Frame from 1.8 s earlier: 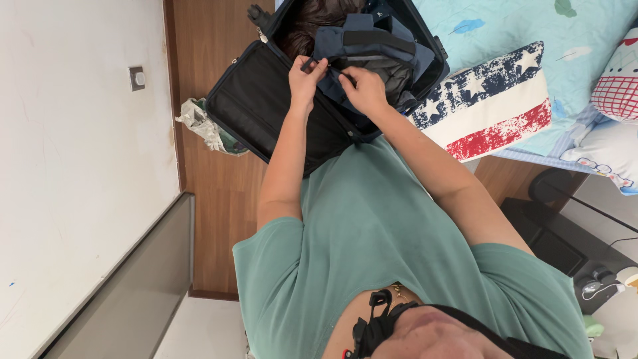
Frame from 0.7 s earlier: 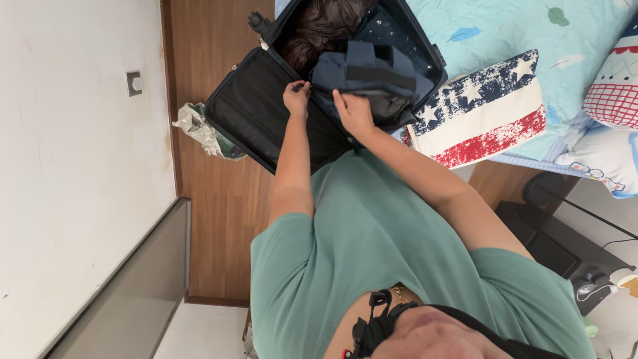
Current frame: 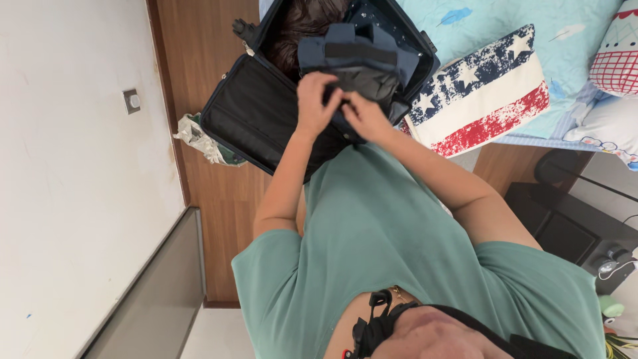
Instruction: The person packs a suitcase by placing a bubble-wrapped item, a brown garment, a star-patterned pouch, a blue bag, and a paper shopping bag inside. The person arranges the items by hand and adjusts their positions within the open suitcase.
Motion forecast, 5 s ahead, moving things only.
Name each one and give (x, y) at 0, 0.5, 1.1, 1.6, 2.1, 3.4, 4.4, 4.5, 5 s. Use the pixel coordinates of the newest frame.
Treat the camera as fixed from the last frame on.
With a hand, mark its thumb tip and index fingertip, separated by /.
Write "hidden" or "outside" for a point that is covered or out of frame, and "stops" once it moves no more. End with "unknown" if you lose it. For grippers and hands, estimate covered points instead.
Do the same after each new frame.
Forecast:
gray garment: (367, 86) (348, 82) (369, 93) (364, 106) (365, 104) (370, 97) (378, 85) stops
left hand: (336, 92)/(330, 79) (357, 137)/(351, 132) (371, 105)/(348, 64) (367, 117)/(352, 98) (367, 124)/(352, 104) (367, 113)/(355, 97) (371, 88)/(357, 59) stops
right hand: (344, 108)/(341, 97) (357, 92)/(378, 43) (367, 110)/(355, 98) (391, 49)/(388, 35) (381, 55)/(383, 34) (381, 54)/(380, 49) (382, 44)/(376, 34) (382, 42)/(376, 33) (391, 49)/(381, 45)

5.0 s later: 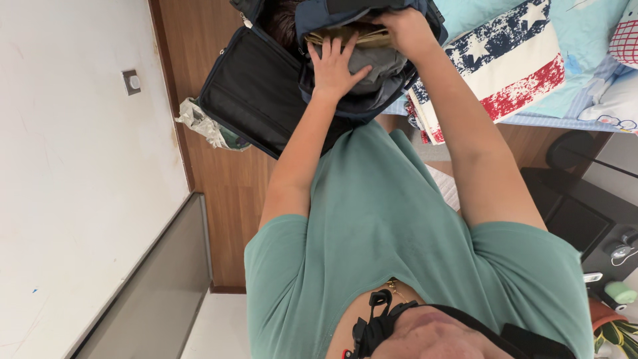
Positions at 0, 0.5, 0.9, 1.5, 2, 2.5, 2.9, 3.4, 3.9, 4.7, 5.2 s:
navy blue bag: (363, 52) (373, 60) (375, 62) (375, 66) (368, 66) (382, 65) (376, 87) (428, 92) (380, 90) (337, 92) (323, 81)
gray garment: (373, 68) (367, 69) (368, 69) (363, 74) (343, 66) (346, 65) (425, 58) (509, 76) (460, 77) stops
left hand: (369, 68)/(354, 32) (364, 73)/(351, 43) (364, 76)/(349, 49) (371, 102)/(355, 69) (352, 117)/(352, 106) (350, 119)/(351, 109) (350, 121)/(350, 113) (352, 124)/(366, 106) (341, 127)/(366, 110) (348, 130)/(369, 115) (352, 130)/(374, 118)
right hand: (391, 25)/(380, 20) (392, 45)/(393, 23) (396, 37)/(399, 25) (387, 44)/(396, 25) (368, 100)/(353, 47) (365, 87)/(372, 58) (459, 74)/(475, 51) (533, 85)/(524, 74) (459, 88)/(461, 86) (359, 79)/(361, 68) (366, 87)/(365, 62)

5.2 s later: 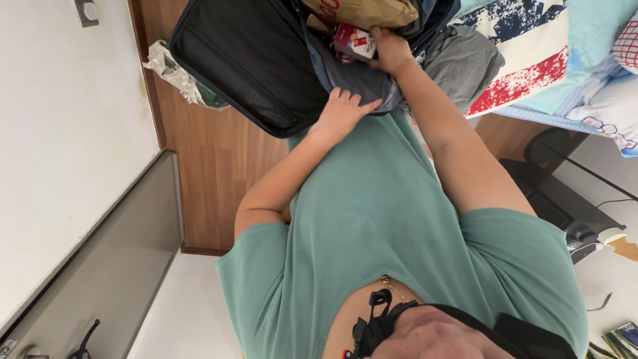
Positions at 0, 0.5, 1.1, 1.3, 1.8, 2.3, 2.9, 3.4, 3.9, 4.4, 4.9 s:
navy blue bag: (359, 52) (365, 51) (373, 44) (371, 47) (364, 49) (363, 20) (373, 10) (373, 66) stops
pink and white box: (355, 43) (354, 46) (399, 47) (423, 32) (409, 38) (405, 61) (411, 56) (410, 68) (409, 82) (413, 84) (415, 81)
gold foil snack packet: (329, 40) (329, 40) (329, 40) (329, 40) (329, 40) (338, 39) (348, 37) (363, 42) (356, 48) (357, 46) (339, 48)
left hand: (354, 110)/(380, 99) (354, 113)/(373, 105) (351, 108)/(374, 95) (352, 110)/(374, 99) (367, 113)/(363, 106) (368, 44)/(364, 39) (372, 39)/(370, 16) (345, 37)/(346, 34) (338, 42)/(345, 26) (337, 33)/(345, 24) (313, 34)/(315, 22)
right hand: (371, 63)/(374, 35) (366, 66)/(379, 37) (414, 50)/(423, 23) (455, 22)/(437, 9) (424, 42)/(430, 27) (401, 76)/(407, 56) (407, 70)/(415, 48) (418, 94)/(411, 78) (420, 111)/(408, 104) (424, 110)/(412, 103) (428, 107)/(417, 97)

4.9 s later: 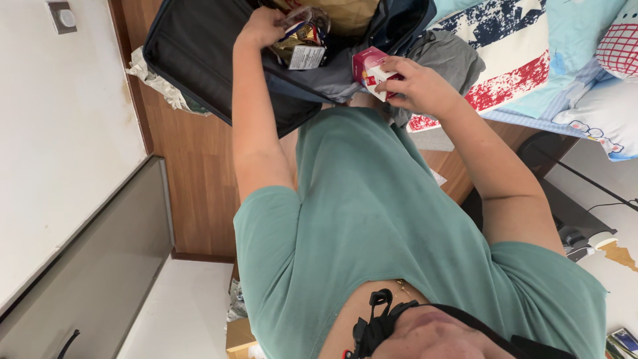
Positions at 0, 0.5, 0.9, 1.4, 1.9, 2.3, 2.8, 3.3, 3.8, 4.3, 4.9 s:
navy blue bag: (329, 60) (329, 60) (329, 60) (329, 60) (329, 60) (320, 30) (299, 17) (295, 11) (316, 22) (327, 32) (326, 36)
pink and white box: (374, 72) (368, 72) (367, 72) (363, 41) (351, 33) (335, 40) (302, 42) (301, 47) stops
gold foil snack packet: (302, 42) (297, 35) (293, 30) (317, 42) (303, 38) (335, 60) stops
brown SOGO paper bag: (344, 15) (344, 15) (344, 15) (344, 15) (344, 15) (344, 15) (344, 15) (344, 15) (319, 10) (321, 28) (319, 34)
left hand: (281, 31)/(284, 20) (274, 26)/(278, 17) (269, 21)/(270, 5) (310, 38)/(315, 29) (338, 46)/(338, 29) (328, 65)/(327, 59) (309, 94)/(296, 94) (303, 85)/(299, 72) (284, 10)/outside (281, 23)/outside (290, 44)/(294, 33)
right hand: (391, 100)/(379, 90) (389, 98)/(378, 87) (391, 98)/(380, 87) (374, 57)/(382, 36) (366, 47)/(377, 29) (354, 46)/(363, 31) (310, 43)/(323, 29) (327, 22)/(330, 6) (340, 19)/outside (345, 53)/(337, 40) (347, 63)/(342, 46)

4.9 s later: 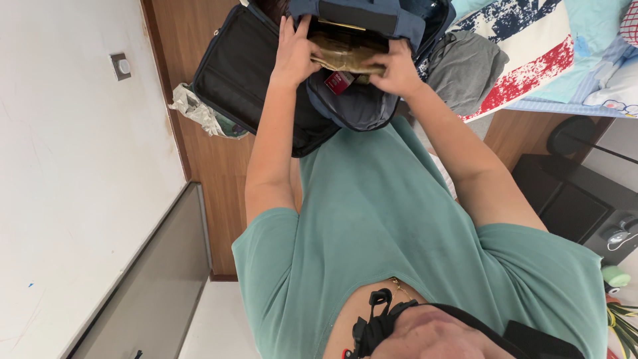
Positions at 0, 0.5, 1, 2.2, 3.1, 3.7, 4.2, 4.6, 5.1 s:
navy blue bag: (357, 58) (360, 58) (366, 54) (365, 55) (360, 62) (361, 66) (364, 73) stops
brown SOGO paper bag: (349, 56) (350, 53) (348, 52) (365, 50) (356, 45) (449, 77) (453, 81) (462, 65) (426, 21)
left hand: (318, 65)/(321, 55) (323, 69)/(325, 61) (326, 71)/(327, 62) (343, 43)/(345, 39) (312, 85)/(311, 74) (316, 78)/(313, 66) (340, 72)/(334, 54) (359, 61)/(385, 42) (353, 49)/(343, 27)
right hand: (374, 77)/(368, 61) (377, 37)/(362, 17) (377, 33)/(361, 13) (375, 66)/(380, 43) (390, 48)/(376, 35) (517, 84)/(505, 63) (529, 94)/(534, 93) (555, 73)/(551, 61) outside

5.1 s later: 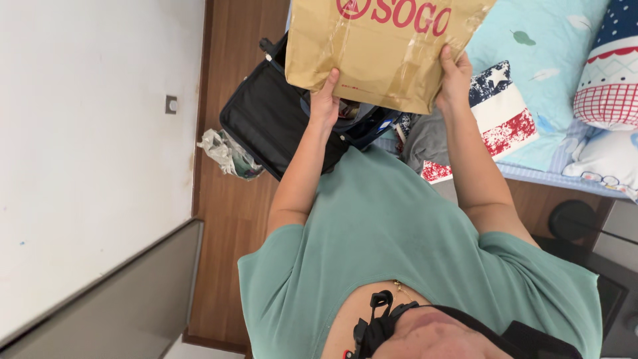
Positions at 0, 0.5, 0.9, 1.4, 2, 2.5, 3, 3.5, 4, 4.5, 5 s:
navy blue bag: (354, 116) (354, 116) (354, 116) (354, 116) (354, 116) (354, 116) (354, 116) (354, 116) (364, 107) (361, 123) (361, 124)
brown SOGO paper bag: (379, 42) (366, 52) (404, 57) (441, 86) (371, 71) (409, 82) (423, 86) (465, 84) (445, 88) (407, 71) (386, 67)
left hand: (334, 73)/(329, 62) (340, 79)/(328, 68) (371, 99)/(359, 78) (385, 118)/(392, 100) (359, 73)/(351, 62) (339, 72)/(357, 66) (363, 78)/(365, 72) (354, 85)/(350, 71) (351, 68)/(355, 58) (355, 81)/(355, 66) (345, 97)/(349, 89)
right hand: (446, 48)/(443, 43) (405, 62)/(406, 47) (406, 57)/(384, 47) (411, 56)/(387, 49) (448, 53)/(423, 47) (469, 52)/(468, 55) (444, 87)/(448, 88) (497, 101)/(502, 100) (517, 122)/(514, 114) (477, 88)/(471, 80) (453, 77)/(437, 62)

